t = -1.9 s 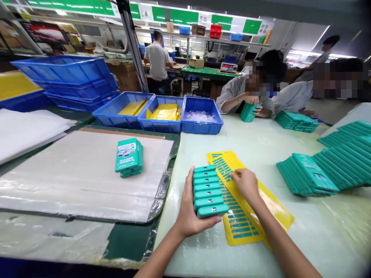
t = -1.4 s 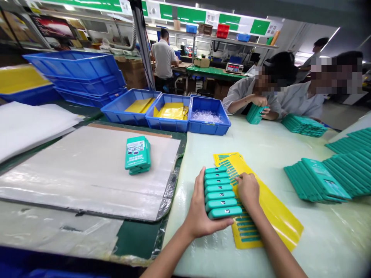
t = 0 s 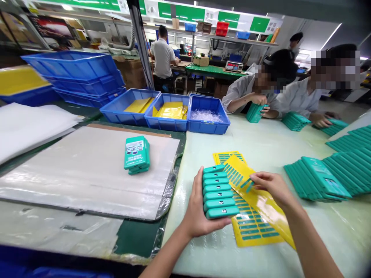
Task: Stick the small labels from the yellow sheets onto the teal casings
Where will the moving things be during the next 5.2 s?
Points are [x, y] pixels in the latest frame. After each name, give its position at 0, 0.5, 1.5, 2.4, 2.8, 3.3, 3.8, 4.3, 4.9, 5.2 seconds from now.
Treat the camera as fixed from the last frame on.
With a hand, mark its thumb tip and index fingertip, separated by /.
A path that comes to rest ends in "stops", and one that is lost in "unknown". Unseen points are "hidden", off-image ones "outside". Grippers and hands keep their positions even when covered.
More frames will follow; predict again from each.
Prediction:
yellow label sheet, mostly peeled: [260, 198] [254, 200] [254, 200] [254, 200] [254, 200] [254, 200] [266, 200] stops
small teal label strip: [246, 183] [212, 169] [216, 172] hidden hidden hidden hidden hidden hidden hidden
small teal label strip: [250, 187] [237, 192] [232, 174] [216, 176] [214, 177] hidden hidden hidden hidden hidden
small teal label strip: hidden hidden hidden hidden hidden hidden hidden hidden [234, 195] [243, 206]
left hand: [233, 225]/[201, 168] [236, 230]/[202, 169] [237, 231]/[204, 169] [237, 230]/[205, 169] [236, 229]/[205, 169] [234, 225]/[204, 168] [233, 224]/[203, 169] [234, 226]/[203, 168] [237, 230]/[205, 169] [238, 229]/[204, 168]
right hand: [249, 174]/[250, 177] [215, 160]/[220, 162] [226, 162]/[231, 159] [216, 168]/[220, 166] [216, 170]/[213, 166] [241, 160]/[240, 162] [237, 179]/[235, 175] [240, 177]/[240, 180] [220, 174]/[226, 180] [220, 175]/[224, 177]

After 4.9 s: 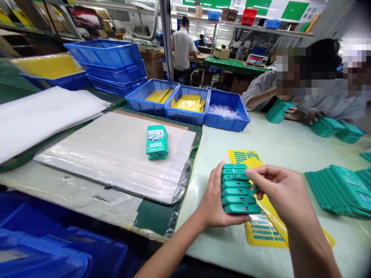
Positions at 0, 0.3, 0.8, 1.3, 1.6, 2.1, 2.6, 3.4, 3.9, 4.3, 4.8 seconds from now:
small teal label strip: [254, 191] [264, 203] [256, 205] [259, 189] [260, 180] [237, 183] [237, 184] hidden hidden hidden hidden
left hand: [252, 226]/[222, 162] [253, 225]/[222, 162] [251, 224]/[221, 162] [250, 224]/[222, 162] [251, 224]/[223, 162] [251, 223]/[222, 161] [250, 224]/[223, 162] [250, 219]/[220, 162] [250, 221]/[223, 162] [248, 219]/[222, 161] [247, 218]/[222, 161]
right hand: [241, 169]/[245, 175] [242, 169]/[243, 173] [240, 171]/[239, 175] [239, 172]/[238, 170] [254, 168]/[256, 161] [242, 172]/[247, 167] [236, 175]/[240, 171] [239, 171]/[233, 160] [239, 155]/[232, 164] [251, 173]/[252, 174] [247, 171]/[247, 171]

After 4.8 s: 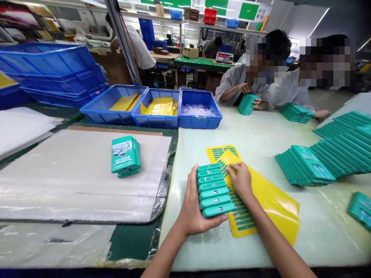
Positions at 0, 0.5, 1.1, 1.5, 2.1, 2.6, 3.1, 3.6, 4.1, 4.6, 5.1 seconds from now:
yellow label sheet, mostly peeled: [262, 195] [262, 195] [250, 200] stops
small teal label strip: hidden hidden hidden hidden hidden hidden hidden hidden [255, 208] [237, 186] [217, 204]
left hand: [226, 219]/[195, 167] [228, 220]/[197, 166] [231, 224]/[198, 166] stops
right hand: [227, 168]/[227, 167] [225, 167]/[228, 168] [225, 183]/[231, 182] [218, 187]/[221, 190] [223, 188]/[228, 195] [223, 187]/[228, 198] [222, 189]/[231, 200] [221, 189]/[230, 199] [226, 185]/[246, 191] [245, 180]/[245, 179] [226, 197]/[228, 187]

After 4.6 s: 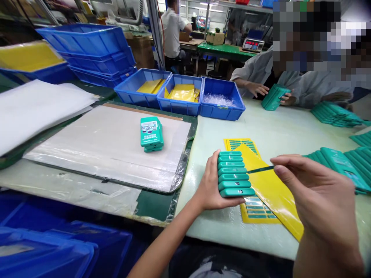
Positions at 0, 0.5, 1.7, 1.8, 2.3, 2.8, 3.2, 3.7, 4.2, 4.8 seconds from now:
small teal label strip: [260, 169] [237, 183] [233, 183] hidden hidden hidden hidden hidden hidden hidden
right hand: [271, 165]/[271, 164] [248, 177]/[250, 170] [243, 176]/[246, 170] [242, 175]/[246, 170] [242, 159]/[241, 156] [239, 160]/[237, 157] [243, 160]/[245, 163] [248, 182]/[255, 184] [243, 185]/[247, 188] [241, 180]/[252, 181]

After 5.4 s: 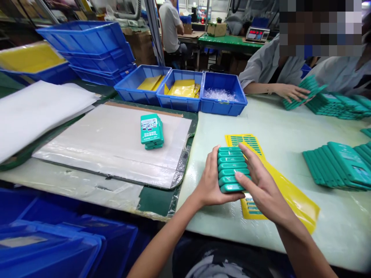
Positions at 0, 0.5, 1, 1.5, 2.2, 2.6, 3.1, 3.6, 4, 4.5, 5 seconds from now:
right hand: [235, 173]/[238, 146] [245, 168]/[244, 147] [232, 148]/[229, 148] [238, 170]/[240, 176] [242, 154]/[244, 161] [247, 155]/[249, 162] [255, 152]/[254, 158] [247, 147]/[246, 154] [242, 148]/[242, 153] [235, 140]/[236, 145] [234, 141]/[236, 146]

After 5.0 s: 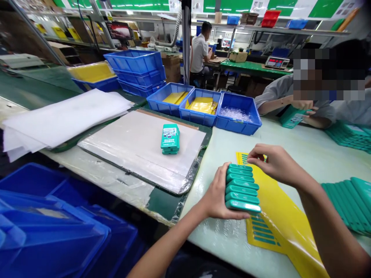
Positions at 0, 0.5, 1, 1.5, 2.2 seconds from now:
right hand: [245, 158]/[247, 163] [255, 157]/[253, 161] [241, 191]/[241, 199] [240, 200]/[239, 208] [262, 199]/[265, 207]

